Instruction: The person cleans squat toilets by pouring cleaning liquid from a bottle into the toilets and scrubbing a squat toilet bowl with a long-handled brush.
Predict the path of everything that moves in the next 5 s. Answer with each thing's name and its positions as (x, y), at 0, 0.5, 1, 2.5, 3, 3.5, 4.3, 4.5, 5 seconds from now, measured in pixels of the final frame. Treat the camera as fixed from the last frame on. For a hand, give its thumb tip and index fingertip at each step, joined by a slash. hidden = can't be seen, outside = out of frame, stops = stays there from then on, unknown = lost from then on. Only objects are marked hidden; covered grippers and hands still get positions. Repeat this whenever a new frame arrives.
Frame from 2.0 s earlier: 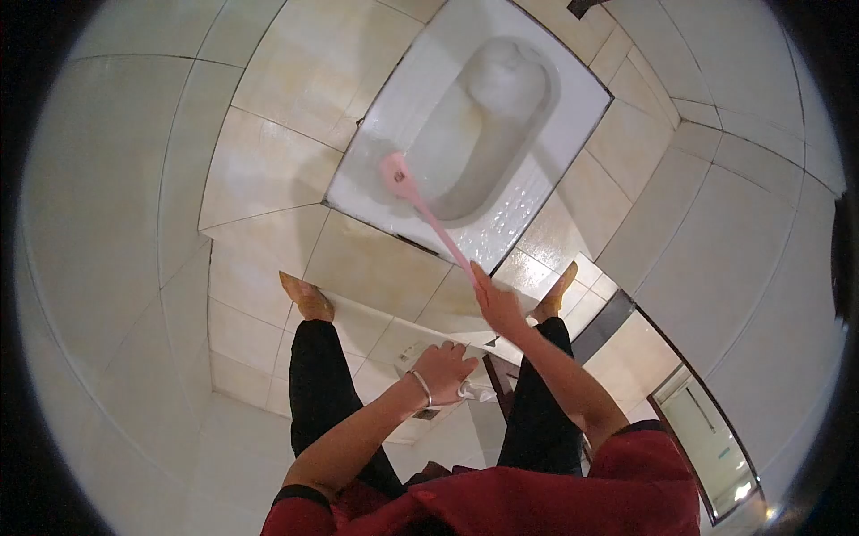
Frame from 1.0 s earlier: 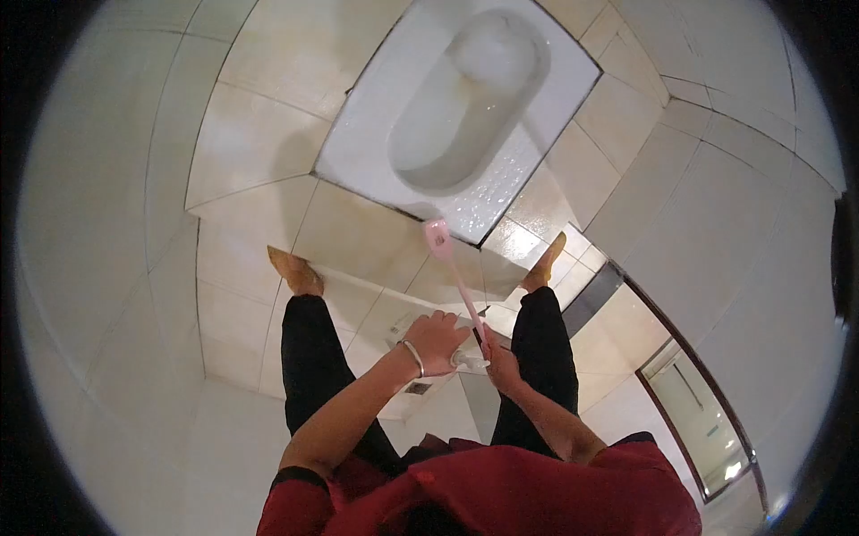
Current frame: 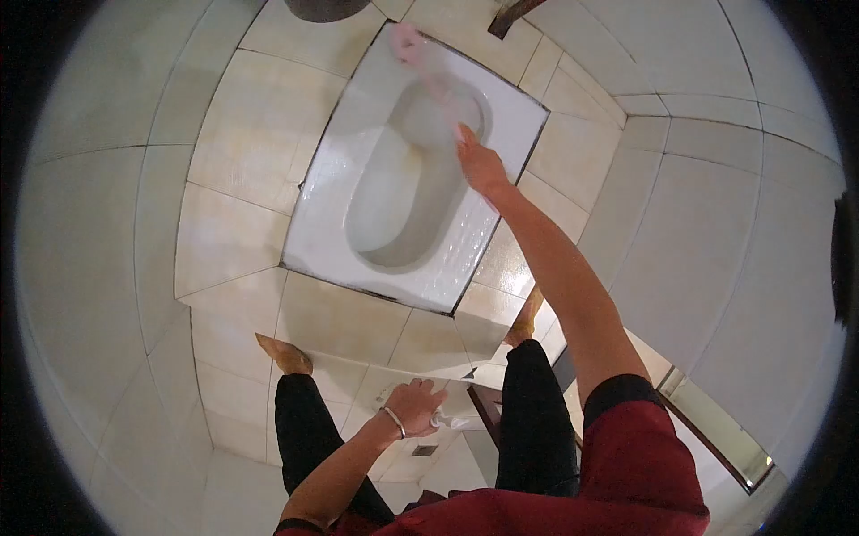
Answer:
pink long-handled toilet brush: (436, 88) (485, 58) (542, 48) (545, 317) (555, 284) (463, 213) (440, 172) (445, 161) (448, 210)
clear cleaning liquid bottle: (408, 406) (409, 390) (425, 373) (413, 391) (407, 395) (405, 390) (391, 392) stops
left hand: (436, 422)/(437, 399) (438, 405)/(439, 384) (452, 390)/(452, 363) (438, 409)/(442, 384) (437, 409)/(439, 387) (435, 406)/(438, 383) (424, 407)/(426, 382) (425, 411)/(428, 387) (424, 415)/(427, 390)
right hand: (460, 144)/(463, 129) (501, 95)/(504, 87) (567, 94)/(569, 75) (528, 364)/(527, 352) (562, 306)/(547, 317) (494, 255)/(501, 238) (447, 185)/(444, 180) (452, 179)/(451, 175) (470, 249)/(470, 232)

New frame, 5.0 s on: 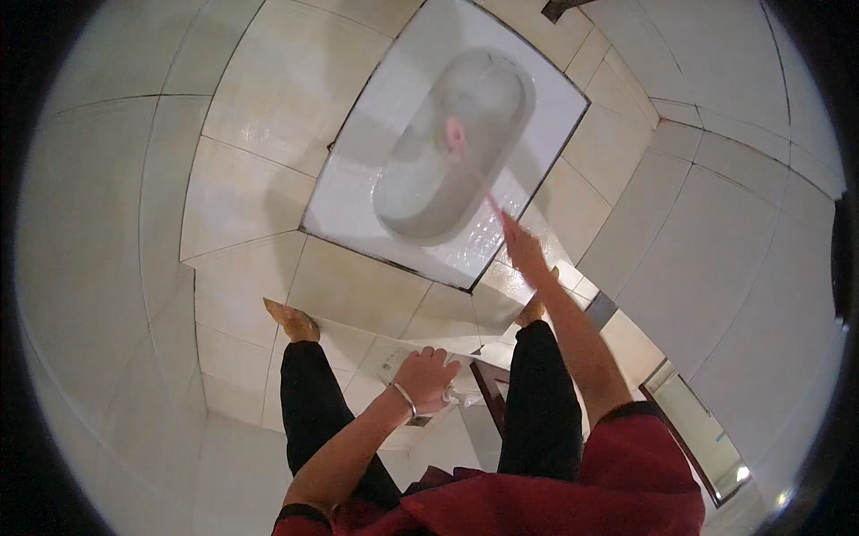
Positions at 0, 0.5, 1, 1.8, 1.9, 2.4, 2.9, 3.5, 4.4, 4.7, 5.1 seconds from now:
pink long-handled toilet brush: (483, 188) (452, 210) (421, 239) (496, 144) (485, 140) (490, 149) (509, 173) (510, 186) (421, 221) (420, 248) (377, 270)
right hand: (502, 230)/(503, 213) (474, 267)/(476, 246) (470, 291)/(467, 262) (506, 172)/(506, 164) (486, 159)/(486, 155) (506, 183)/(505, 169) (532, 220)/(527, 192) (526, 232)/(525, 208) (456, 288)/(458, 261) (465, 314)/(459, 288) (434, 322)/(424, 296)

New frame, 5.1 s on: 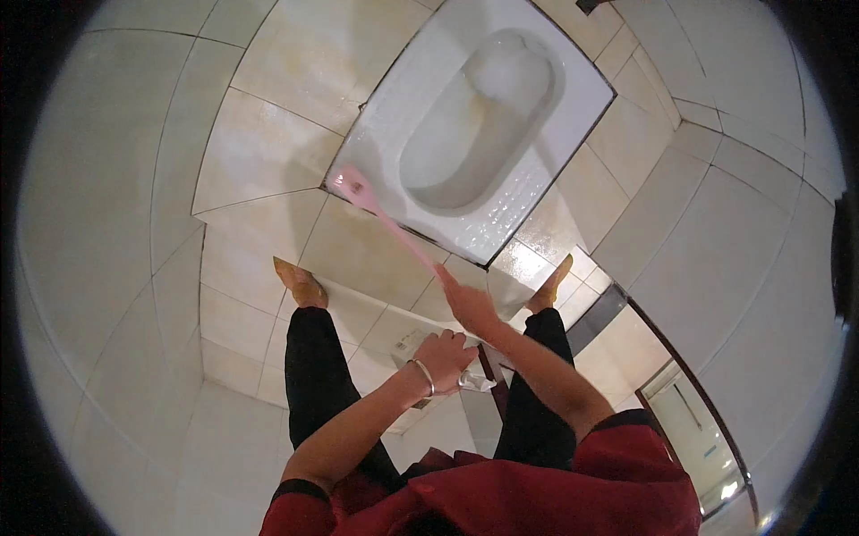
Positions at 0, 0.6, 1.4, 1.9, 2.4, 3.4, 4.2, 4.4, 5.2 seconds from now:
pink long-handled toilet brush: (399, 233) (519, 279) (525, 150) (500, 99) (523, 120) (614, 137) (518, 118) (524, 124) (550, 197)
left hand: (457, 381)/(467, 356) (459, 378)/(466, 355) (460, 369)/(468, 345) (458, 372)/(467, 347) (462, 366)/(468, 343) (463, 365)/(471, 344) (462, 367)/(468, 344) (458, 366)/(465, 342) (461, 372)/(470, 345)
right hand: (452, 291)/(444, 263) (511, 347)/(521, 327) (533, 174)/(529, 170) (504, 116)/(494, 113) (526, 156)/(525, 147) (601, 177)/(608, 166) (528, 124)/(519, 124) (531, 153)/(529, 145) (572, 260)/(574, 237)

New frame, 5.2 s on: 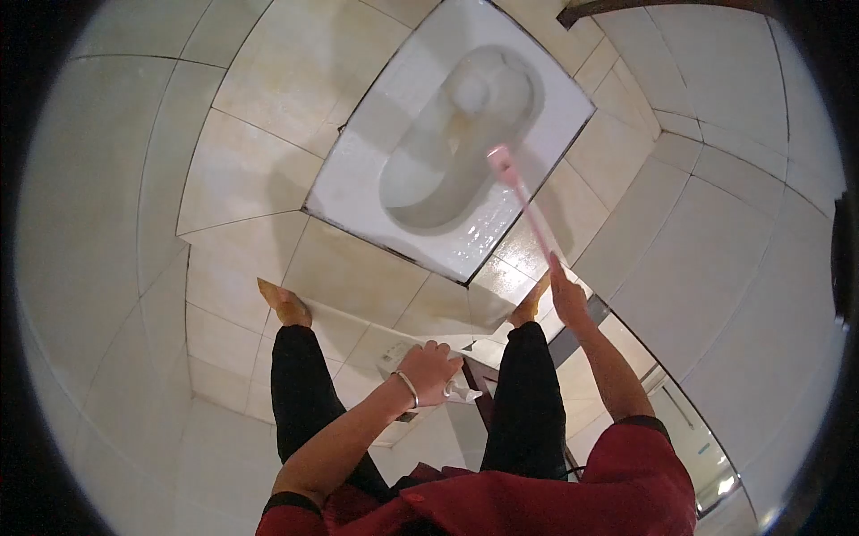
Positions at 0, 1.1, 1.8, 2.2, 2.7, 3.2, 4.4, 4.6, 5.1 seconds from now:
pink long-handled toilet brush: (529, 214) (523, 222) (469, 318) (439, 304) (411, 176) (500, 138) (436, 149) (515, 71) (508, 156)
right hand: (552, 276)/(554, 253) (554, 289)/(551, 264) (487, 370)/(494, 352) (472, 363)/(472, 337) (467, 234)/(463, 207) (507, 159)/(505, 162) (470, 220)/(471, 193) (522, 119)/(528, 103) (518, 184)/(517, 175)

